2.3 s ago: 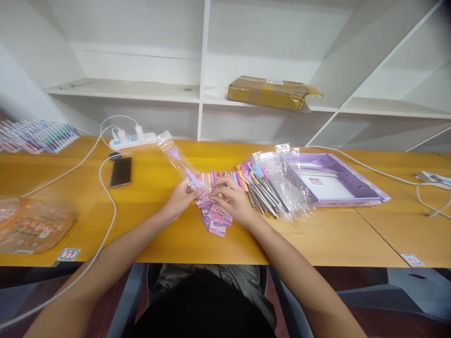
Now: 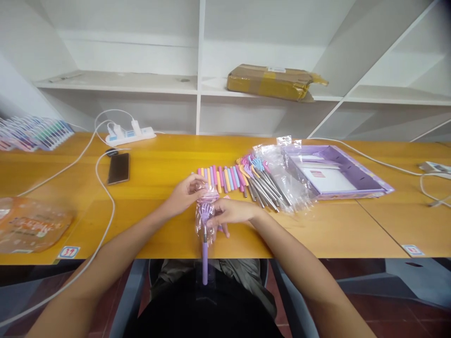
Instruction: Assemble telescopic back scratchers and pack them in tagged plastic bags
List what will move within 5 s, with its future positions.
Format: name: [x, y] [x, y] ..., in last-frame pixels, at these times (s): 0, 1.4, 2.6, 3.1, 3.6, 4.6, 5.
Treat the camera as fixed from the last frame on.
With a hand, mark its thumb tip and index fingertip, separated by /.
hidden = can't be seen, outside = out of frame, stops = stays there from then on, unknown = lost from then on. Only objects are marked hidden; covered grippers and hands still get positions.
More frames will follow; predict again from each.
purple back scratcher in clear bag: [205, 242] [205, 250] [206, 257] [205, 256] [205, 255] [208, 245] [209, 246]
pink paper tag: [208, 193] [209, 191] [208, 198] [206, 202] [207, 205] [207, 194] [209, 193]
left hand: [208, 191]/[207, 182] [203, 183]/[201, 184] [206, 184]/[203, 183] [205, 184]/[203, 182] [207, 185]/[204, 183] [213, 201]/[213, 196] [209, 192]/[209, 197]
right hand: [208, 224]/[209, 228] [218, 181]/[223, 180] [213, 191]/[210, 192] [214, 195]/[208, 198] [213, 198]/[205, 198] [208, 195]/[212, 199] [210, 195]/[220, 191]

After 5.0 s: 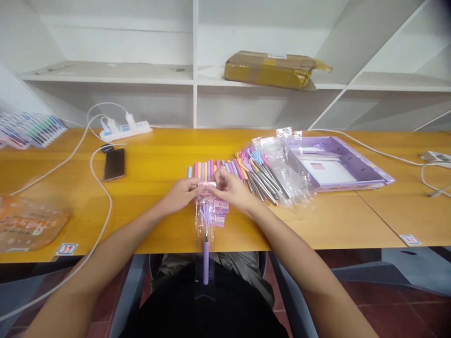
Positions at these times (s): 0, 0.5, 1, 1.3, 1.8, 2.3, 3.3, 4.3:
purple back scratcher in clear bag: [206, 240] [207, 228] [242, 131] [263, 138] [291, 147] [314, 155] stops
pink paper tag: [206, 188] [200, 178] [233, 98] hidden hidden hidden hidden hidden
telescopic metal rod with blue claw: hidden hidden hidden hidden hidden hidden [265, 173] [287, 137]
left hand: [207, 187]/[207, 192] [208, 188]/[196, 173] [183, 163]/[180, 160] [189, 170]/[188, 167] [192, 173]/[193, 172] [187, 177]/[193, 175] [181, 181]/[180, 176] [187, 173]/[190, 175]
right hand: [207, 189]/[217, 186] [208, 191]/[205, 181] [242, 158]/[240, 155] unknown

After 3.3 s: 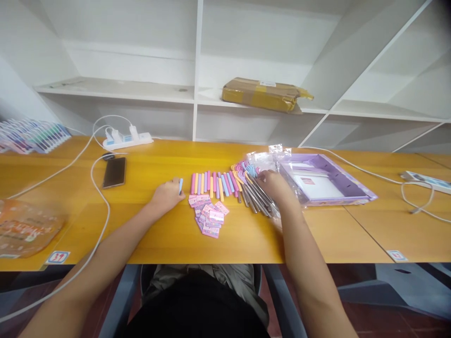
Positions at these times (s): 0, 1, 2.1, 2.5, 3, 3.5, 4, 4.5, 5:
light blue handle grip: [180, 187] [186, 181] [198, 185] [199, 188] [201, 192] [201, 193] [201, 193] [218, 185] [220, 188]
telescopic metal rod with blue claw: [259, 186] [276, 155] [239, 178] [238, 180] [230, 185] [226, 189] [226, 190] [242, 180] [243, 181]
left hand: [179, 191]/[178, 186] [185, 184]/[188, 185] [190, 190]/[198, 186] [190, 192]/[199, 191] [191, 196]/[203, 192] [190, 198]/[203, 195] [191, 197]/[203, 196] [186, 178]/[201, 174] [199, 197]/[204, 177]
right hand: [259, 178]/[257, 178] [275, 147]/[267, 155] [258, 165]/[244, 176] [253, 167]/[240, 178] [235, 173]/[216, 177] [229, 178]/[211, 181] [225, 180]/[208, 181] [258, 164]/[238, 167] [255, 164]/[238, 173]

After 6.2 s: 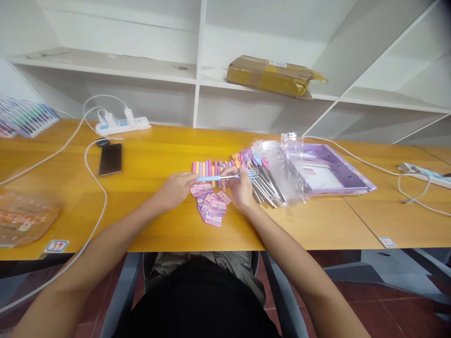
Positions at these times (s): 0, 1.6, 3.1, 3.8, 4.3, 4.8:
light blue handle grip: [208, 178] [131, 203] [190, 220] [122, 201] [141, 209] [177, 210]
telescopic metal rod with blue claw: [230, 177] [244, 204] [211, 219] [239, 205] [247, 212] [243, 202]
left hand: [197, 180]/[199, 185] [138, 202]/[132, 206] [194, 222]/[186, 224] [126, 202]/[129, 201] [135, 212]/[138, 211] [168, 216]/[177, 212]
right hand: [244, 163]/[222, 177] [339, 206]/[322, 202] [227, 220]/[223, 218] [338, 205]/[327, 206] [338, 216]/[332, 220] [297, 201]/[290, 206]

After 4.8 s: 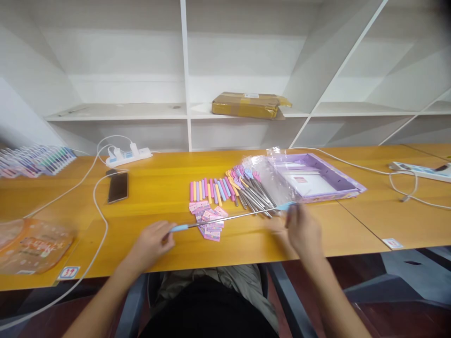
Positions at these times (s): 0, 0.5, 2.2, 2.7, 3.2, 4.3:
light blue handle grip: [178, 228] [200, 235] [179, 240] [191, 201] [187, 201] [190, 195]
telescopic metal rod with blue claw: [238, 216] [220, 233] [237, 225] [214, 191] [208, 191] [203, 182]
clear plastic bag: hidden hidden hidden hidden [275, 181] [273, 157]
left hand: [171, 234]/[179, 229] [191, 239]/[197, 240] [183, 240]/[175, 247] [197, 202]/[190, 212] [195, 199]/[190, 207] [192, 197]/[195, 196]
right hand: [288, 211]/[284, 216] [235, 229]/[233, 233] [274, 222]/[280, 216] [237, 188]/[235, 183] unknown

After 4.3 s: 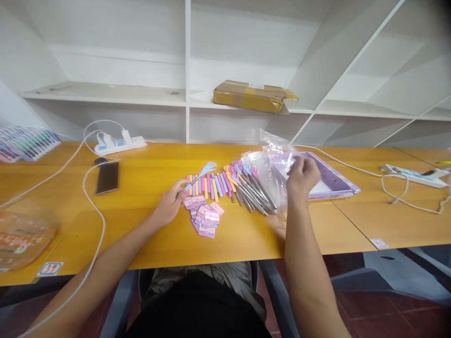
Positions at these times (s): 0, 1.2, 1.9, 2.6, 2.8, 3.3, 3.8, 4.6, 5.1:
light blue handle grip: [185, 189] [216, 188] [212, 207] [210, 207] [210, 204] [196, 192] [192, 189] [179, 189] [175, 185]
telescopic metal rod with blue claw: [199, 176] [232, 173] [194, 195] [195, 192] [194, 193] [175, 181] [173, 180] [161, 175] [158, 170]
clear plastic bag: [277, 153] hidden [154, 185] [160, 187] [162, 187] [141, 176] [161, 175] stops
right hand: [305, 159]/[296, 161] [225, 172]/[219, 173] [199, 196]/[199, 204] [197, 195]/[196, 183] [197, 195]/[194, 187] [197, 196]/[201, 203] [197, 195]/[197, 199] [194, 205]/[200, 192] [197, 203]/[194, 202]

